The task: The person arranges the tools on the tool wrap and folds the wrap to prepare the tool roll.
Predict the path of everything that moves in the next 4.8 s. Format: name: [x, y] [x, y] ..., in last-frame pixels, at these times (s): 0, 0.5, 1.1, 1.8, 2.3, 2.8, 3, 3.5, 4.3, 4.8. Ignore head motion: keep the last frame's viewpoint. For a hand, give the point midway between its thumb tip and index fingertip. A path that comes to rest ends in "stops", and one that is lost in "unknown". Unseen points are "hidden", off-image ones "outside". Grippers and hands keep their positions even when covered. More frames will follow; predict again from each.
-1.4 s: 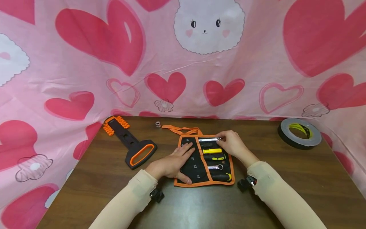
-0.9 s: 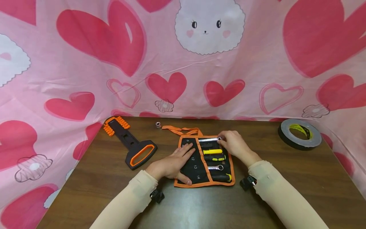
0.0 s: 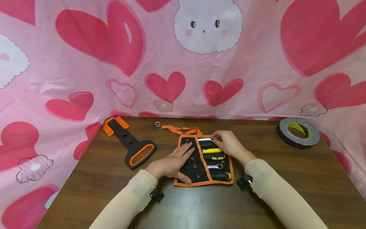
left hand: [194, 166] [194, 166] [194, 166] [193, 166] [191, 168] [188, 167] [188, 169] [187, 181] [184, 183] [184, 172]
right hand: [213, 140] [211, 140] [210, 139] [220, 141] [230, 149] [232, 158] [232, 162] [228, 175] [226, 179] [224, 180]

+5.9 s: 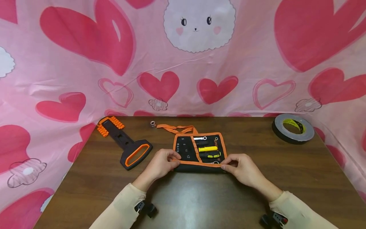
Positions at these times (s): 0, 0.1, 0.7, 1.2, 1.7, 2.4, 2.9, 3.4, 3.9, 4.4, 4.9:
left hand: [180, 163] [180, 162] [182, 166] [184, 169] [184, 167] [184, 166] [184, 166] [182, 168] [180, 164] [178, 157] [177, 152]
right hand: [222, 169] [222, 168] [221, 165] [220, 164] [219, 170] [217, 168] [218, 161] [216, 163] [217, 160] [216, 153] [216, 149]

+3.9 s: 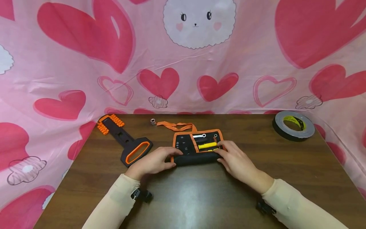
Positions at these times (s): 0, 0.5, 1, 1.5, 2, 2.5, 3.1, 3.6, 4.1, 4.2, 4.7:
black tool wrap with orange trim: [198, 149] [198, 147] [198, 147] [198, 145] [198, 144] [198, 143] [198, 142] [199, 141] [198, 140] [198, 140] [200, 137]
left hand: [180, 161] [178, 154] [177, 150] [176, 147] [179, 147] [179, 145] [178, 139] [177, 139] [177, 138] [177, 136] [186, 137]
right hand: [217, 158] [216, 151] [216, 146] [217, 144] [217, 141] [218, 139] [217, 137] [216, 133] [215, 138] [215, 137] [215, 134]

